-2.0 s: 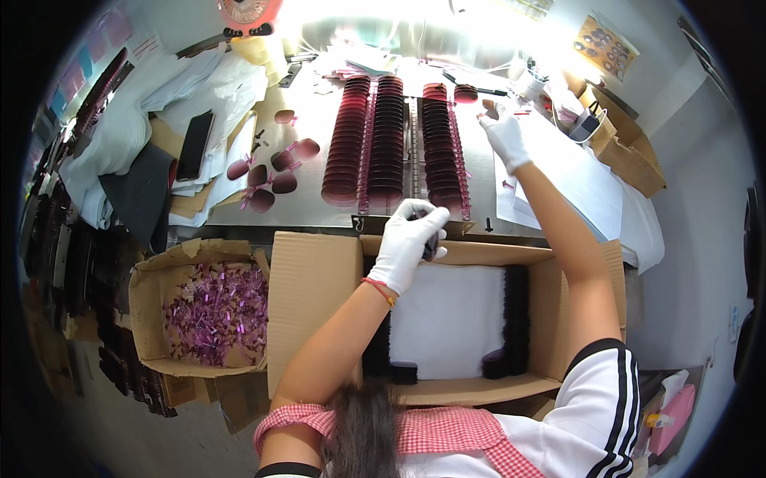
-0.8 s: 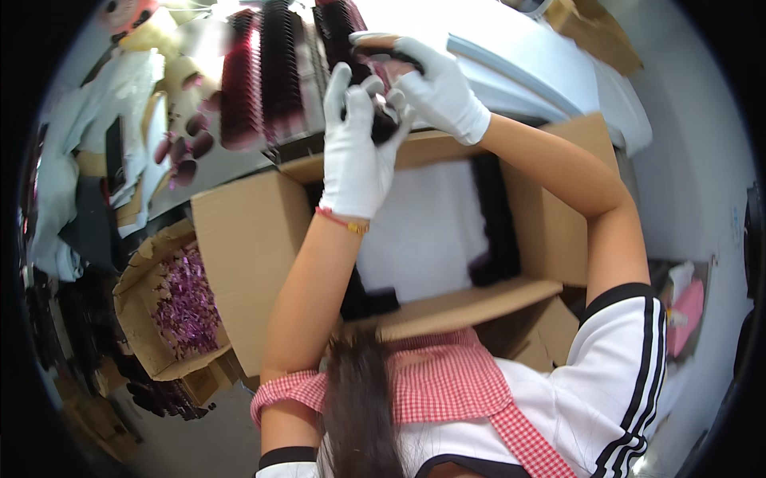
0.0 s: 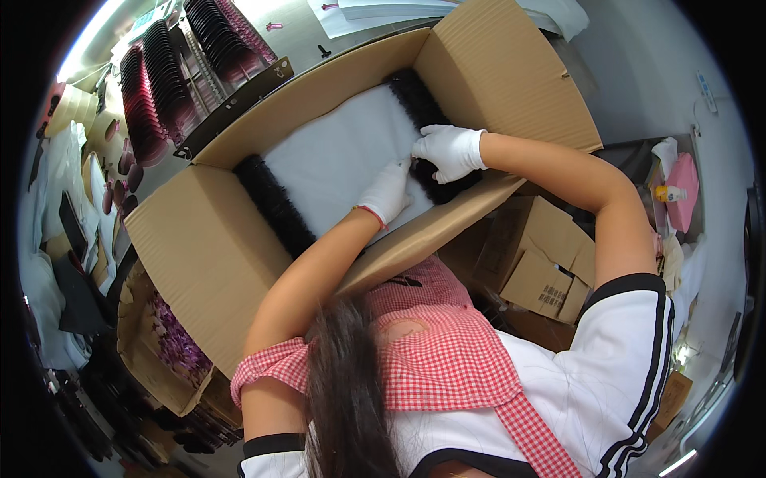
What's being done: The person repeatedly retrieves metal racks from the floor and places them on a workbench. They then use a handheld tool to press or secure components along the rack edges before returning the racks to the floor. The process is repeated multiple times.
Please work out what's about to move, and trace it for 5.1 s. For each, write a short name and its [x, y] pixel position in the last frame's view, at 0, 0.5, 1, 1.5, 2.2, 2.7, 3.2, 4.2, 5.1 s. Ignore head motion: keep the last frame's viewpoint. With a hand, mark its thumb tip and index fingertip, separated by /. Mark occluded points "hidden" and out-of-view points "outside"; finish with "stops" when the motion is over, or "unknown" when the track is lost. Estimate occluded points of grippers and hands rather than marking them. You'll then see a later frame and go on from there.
stack of dark lenses: [165, 74] [165, 74] [165, 74] [165, 74] [165, 74] [177, 98] [148, 93] [174, 76] [217, 108]
left hand: [409, 196]/[408, 160] [419, 195]/[409, 167] [412, 192]/[407, 168] [414, 179]/[411, 163] [192, 145]/[167, 162] [194, 134]/[196, 132] [187, 133]/[174, 142] [233, 103]/[227, 100] [221, 111]/[217, 100]
right hand: [440, 175]/[418, 156] [433, 184]/[421, 154] [443, 161]/[429, 152] [439, 152]/[428, 150] [194, 108]/[196, 66] [189, 119]/[167, 92] [175, 84]/[147, 84] [182, 86]/[159, 76] [161, 65]/[174, 28]

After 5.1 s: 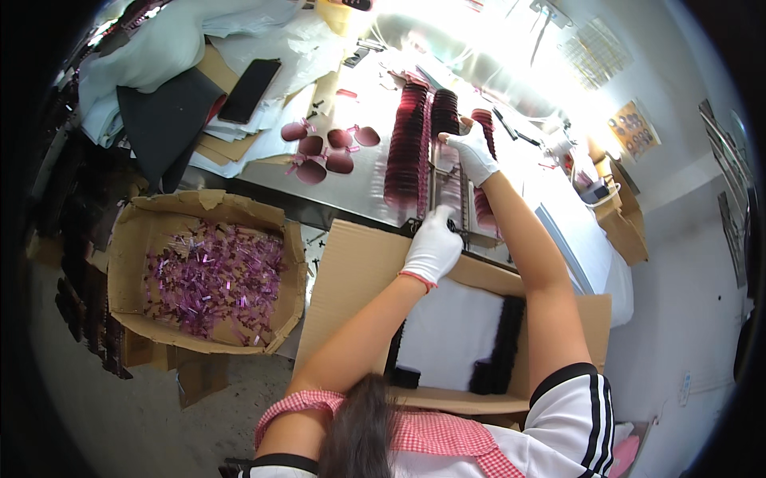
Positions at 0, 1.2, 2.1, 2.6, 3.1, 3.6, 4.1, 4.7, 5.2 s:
stack of dark lenses: [452, 226] [452, 218] [448, 219] [449, 218] [450, 225] [451, 236] [500, 283] [479, 363] [483, 359]
left hand: [450, 229]/[450, 216] [468, 224]/[462, 223] [464, 227]/[464, 218] [472, 216]/[463, 209] [472, 232]/[463, 225] [459, 208]/[453, 207] [496, 265]/[510, 266] [459, 282]/[465, 275] [361, 188]/[358, 146]
right hand: [441, 135]/[462, 119] [452, 126]/[467, 106] [442, 119]/[429, 97] [448, 119]/[453, 102] [416, 103]/[415, 89] [440, 113]/[430, 97] [488, 297]/[498, 267] [467, 362]/[472, 349] [473, 363]/[478, 341]

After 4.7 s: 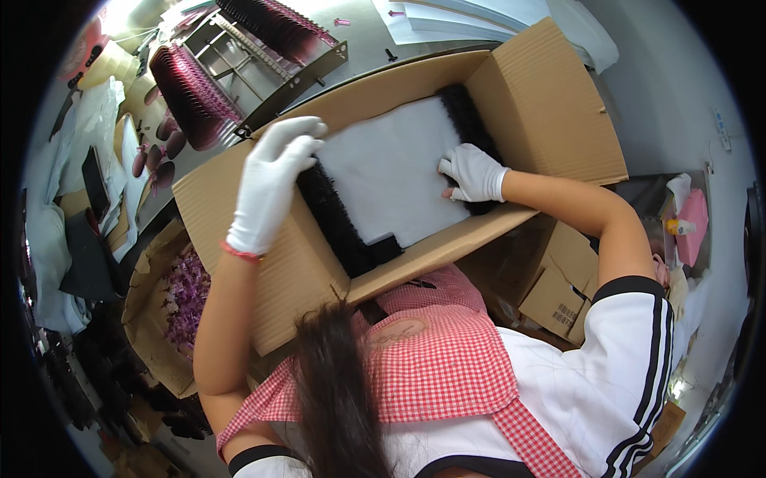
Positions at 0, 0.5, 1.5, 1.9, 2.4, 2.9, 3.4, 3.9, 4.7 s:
stack of dark lenses: [186, 98] [186, 98] [171, 96] [231, 120] [257, 101] [246, 80] [253, 98] stops
left hand: [302, 138]/[317, 121] [189, 149]/[159, 130] [180, 133]/[172, 134] [231, 151]/[231, 151] [203, 103]/[184, 106] [194, 99]/[189, 104] [177, 88]/[150, 80] [193, 73]/[184, 72] [174, 80]/[158, 63]
right hand: [451, 188]/[446, 171] [456, 185]/[445, 159] [269, 115]/[271, 105] [228, 143]/[206, 114] [261, 123]/[241, 98] [240, 112]/[216, 71] [254, 117]/[238, 96] [257, 121]/[239, 103] [249, 114]/[235, 93]

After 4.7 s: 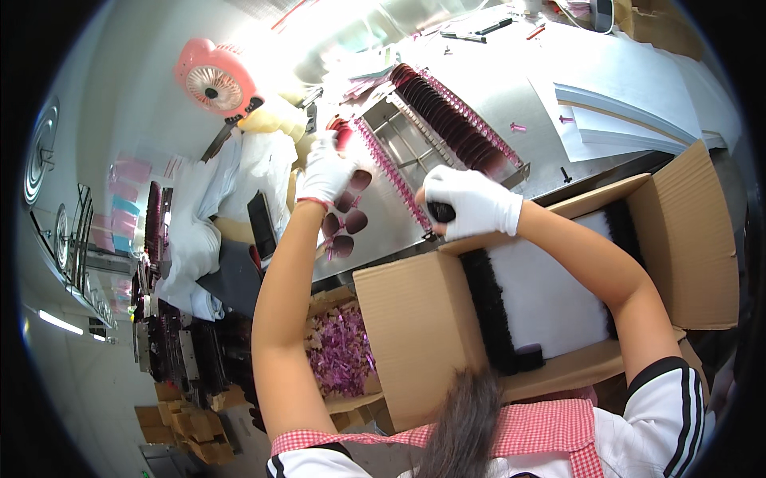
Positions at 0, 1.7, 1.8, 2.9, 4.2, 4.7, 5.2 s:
stack of dark lenses: [440, 212] [527, 166] [525, 166] [539, 294] [525, 341] stops
stack of dark lenses: [446, 119] [446, 119] [446, 119] [446, 119] [446, 119] [437, 105] [429, 97]
left hand: [352, 158]/[332, 135] [491, 161]/[456, 148] [493, 157]/[465, 154] [555, 296]/[551, 267] [530, 309]/[529, 286] [459, 132]/[419, 106] [454, 118]/[443, 117]
right hand: [437, 225]/[423, 202] [513, 183]/[512, 156] [514, 184]/[512, 157] [533, 320]/[535, 246] [542, 332]/[545, 307] [447, 218]/[454, 208] [449, 219]/[453, 210]

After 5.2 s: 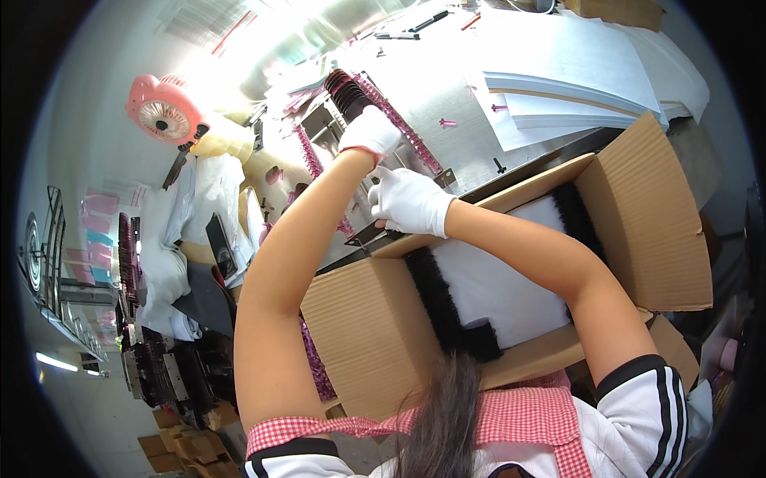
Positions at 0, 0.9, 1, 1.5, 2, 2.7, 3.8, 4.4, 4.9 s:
stack of dark lenses: [356, 105] [371, 175] [369, 177] [371, 172] [368, 159] [368, 173] [379, 217] [476, 312] [455, 307]
left hand: [383, 123]/[374, 122] [363, 109]/[333, 94] [367, 107]/[327, 87] [359, 102]/[354, 107] [362, 169]/[361, 163] [331, 100]/[318, 73] [368, 190]/[389, 172] [494, 310]/[494, 280] [470, 316]/[467, 294]
right hand: [385, 223]/[388, 214] [373, 185]/[359, 170] [370, 186]/[356, 171] [370, 180]/[356, 160] [357, 183]/[355, 127] [369, 184]/[359, 164] [374, 238]/[360, 176] [491, 338]/[476, 271] [443, 216]/[449, 205]

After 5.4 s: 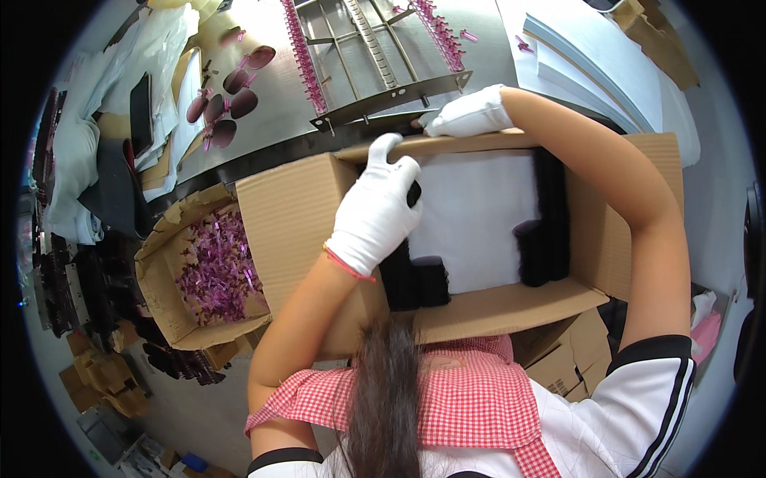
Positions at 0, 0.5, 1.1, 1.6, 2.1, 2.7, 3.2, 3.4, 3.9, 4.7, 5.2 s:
metal lens rack: [373, 50] [373, 50] [373, 50] [373, 50] [373, 50] [373, 50] [362, 25] outside [139, 87] [137, 282] [173, 298]
stack of dark lenses: [410, 194] [414, 234] [414, 239] [406, 218] [444, 231] [430, 254] [433, 252] [431, 253] [424, 258] stops
single tinted lens: hidden [397, 152] [399, 155] [460, 123] hidden hidden hidden hidden hidden hidden hidden
left hand: [414, 198]/[410, 180] [415, 232]/[413, 219] [418, 236]/[413, 225] [424, 219]/[413, 188] [454, 206]/[460, 172] [431, 266]/[430, 246] [458, 248]/[447, 234] [467, 237]/[460, 207] unknown
right hand: [431, 140]/[431, 136] [409, 169]/[400, 158] [407, 156]/[404, 150] [452, 131]/[460, 127] [454, 194]/[462, 198] [410, 119]/[406, 96] [377, 98]/[390, 73] [390, 30]/[386, 14] unknown

